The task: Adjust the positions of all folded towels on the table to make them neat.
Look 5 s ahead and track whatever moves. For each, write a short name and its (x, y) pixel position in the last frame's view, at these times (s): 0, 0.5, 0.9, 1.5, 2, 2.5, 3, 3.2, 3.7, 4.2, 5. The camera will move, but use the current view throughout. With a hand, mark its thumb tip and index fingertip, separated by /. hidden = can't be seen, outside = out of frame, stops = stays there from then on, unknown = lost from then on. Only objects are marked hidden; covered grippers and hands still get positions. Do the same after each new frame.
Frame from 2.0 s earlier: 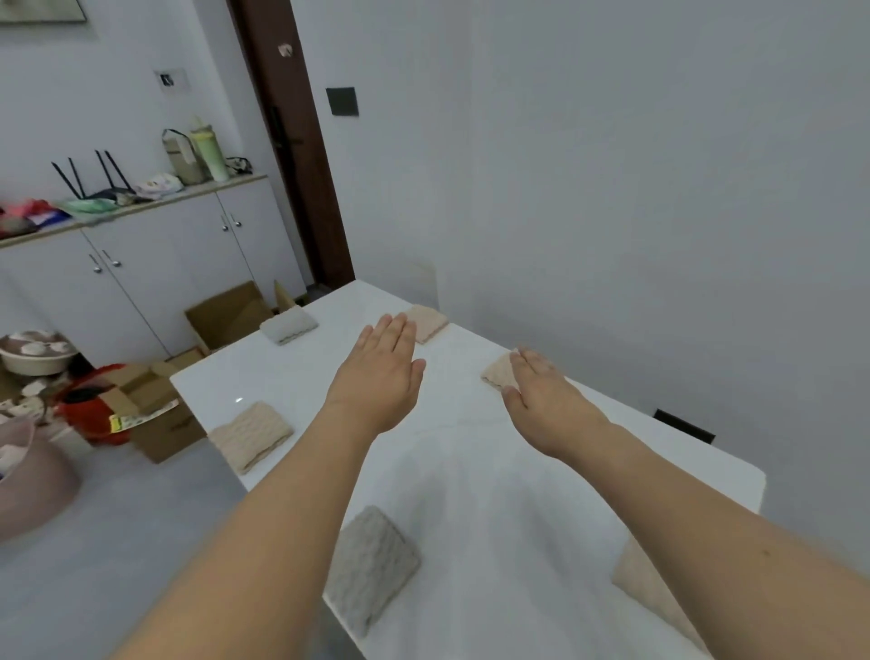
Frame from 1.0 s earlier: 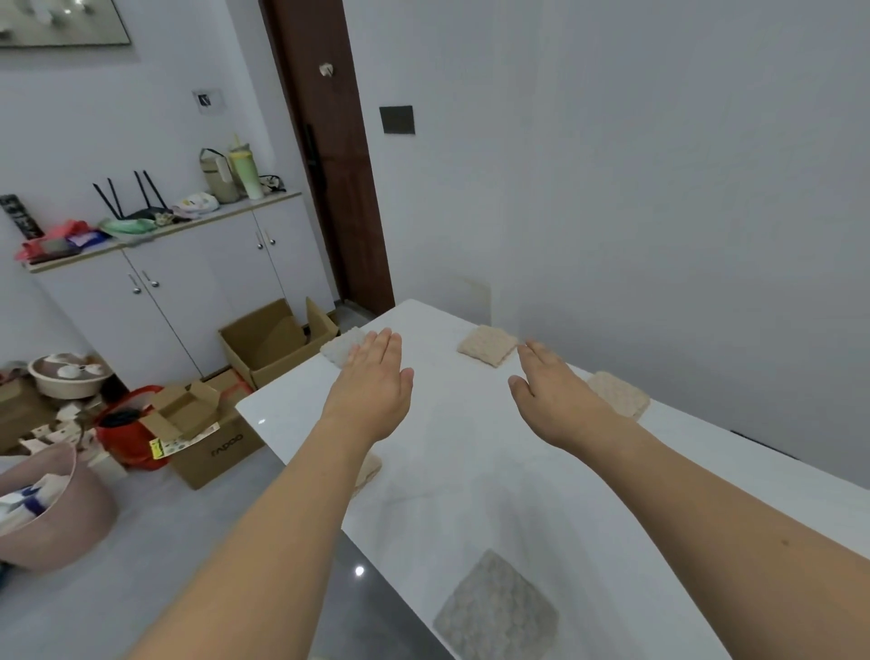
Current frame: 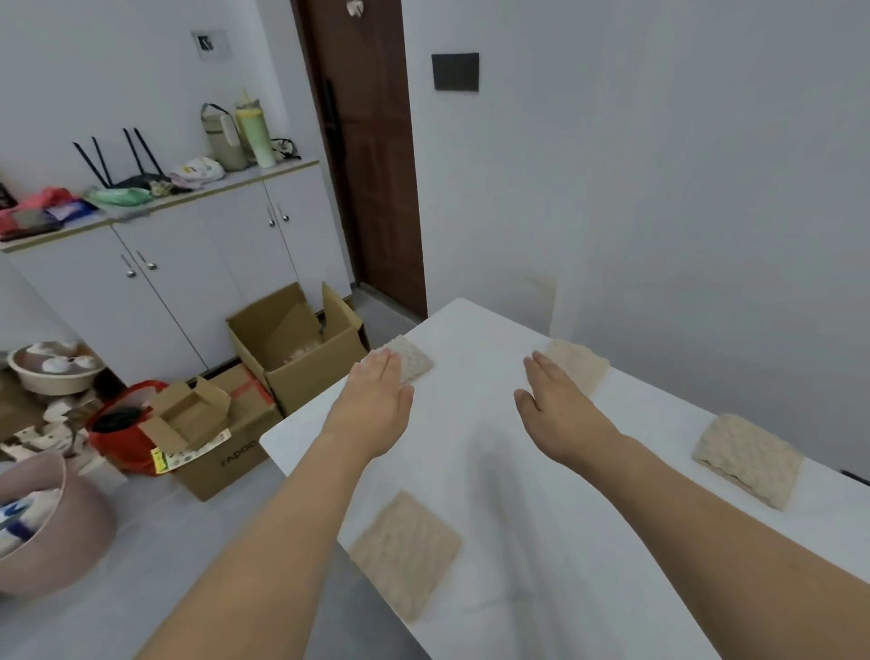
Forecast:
beige folded towel: (405, 552) (405, 552) (405, 552) (405, 552) (402, 550) (404, 550) (413, 548) (413, 548) (418, 539) (425, 536) (425, 536)
left hand: (407, 380)/(395, 348) (386, 432)/(382, 399) (395, 431)/(398, 407) (397, 453)/(403, 430) (393, 482)/(407, 461) (394, 491)/(409, 474) (358, 511)/(344, 482) (356, 537)/(335, 515) (360, 535)/(337, 520) (365, 498)/(350, 470) (388, 339)/(391, 307)
right hand: (521, 388)/(529, 356) (463, 435)/(478, 403) (445, 437)/(462, 417) (443, 466)/(462, 447) (453, 502)/(472, 482) (448, 519)/(467, 501) (434, 510)/(435, 482) (405, 496)/(406, 478) (408, 501)/(402, 487) (445, 487)/(458, 453) (441, 368)/(467, 346)

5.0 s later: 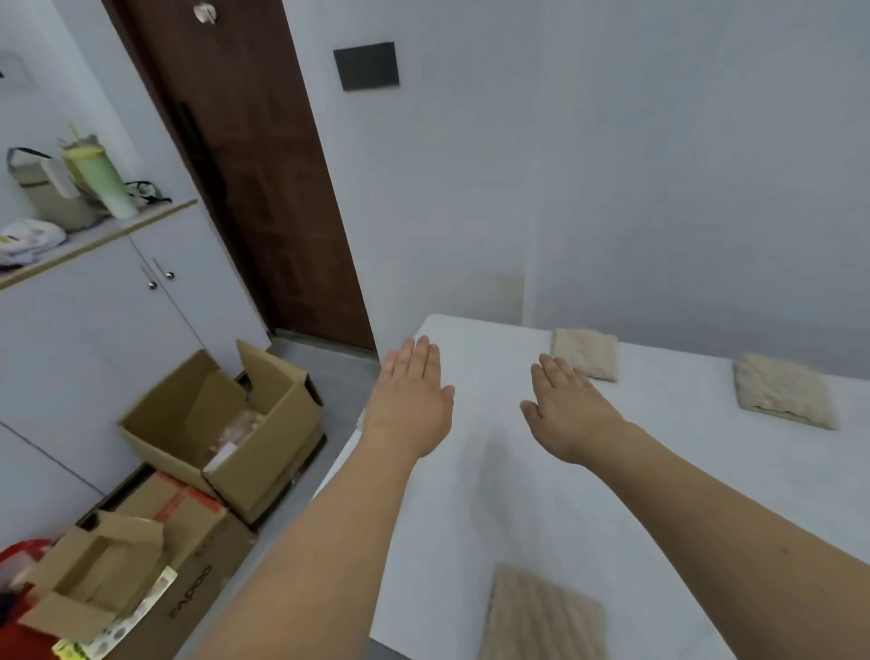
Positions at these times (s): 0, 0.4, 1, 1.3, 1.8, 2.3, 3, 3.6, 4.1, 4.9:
left hand: (447, 380)/(430, 338) (497, 316)/(487, 279) (531, 320)/(522, 299) (541, 335)/(533, 317) (538, 337)/(530, 323) (570, 324)/(565, 316) (543, 340)/(540, 324) (530, 349)/(531, 332) (530, 348)/(532, 332) (562, 311)/(574, 309)
right hand: (527, 396)/(538, 359) (567, 337)/(579, 310) (604, 335)/(614, 325) (604, 348)/(613, 339) (617, 343)/(622, 336) (617, 335)/(617, 327) (616, 342)/(629, 338) (588, 387)/(622, 387) (588, 382)/(623, 387) (607, 359)/(632, 368)

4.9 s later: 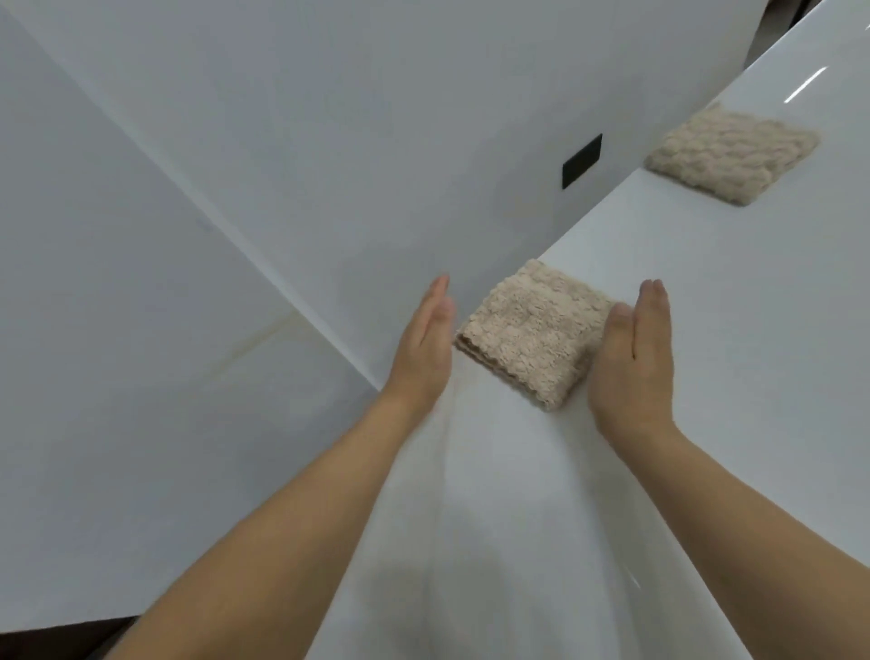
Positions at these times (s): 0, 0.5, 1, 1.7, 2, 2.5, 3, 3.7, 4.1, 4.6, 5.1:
left hand: (447, 302)/(445, 281) (494, 254)/(516, 253) (495, 262)/(519, 258) (423, 360)/(404, 318) (375, 501)/(346, 442) outside outside outside outside outside outside
right hand: (629, 310)/(656, 285) (615, 310)/(647, 289) (593, 304)/(630, 284) (518, 427)/(525, 362) (487, 564)/(471, 458) outside/(484, 609) outside outside outside outside outside

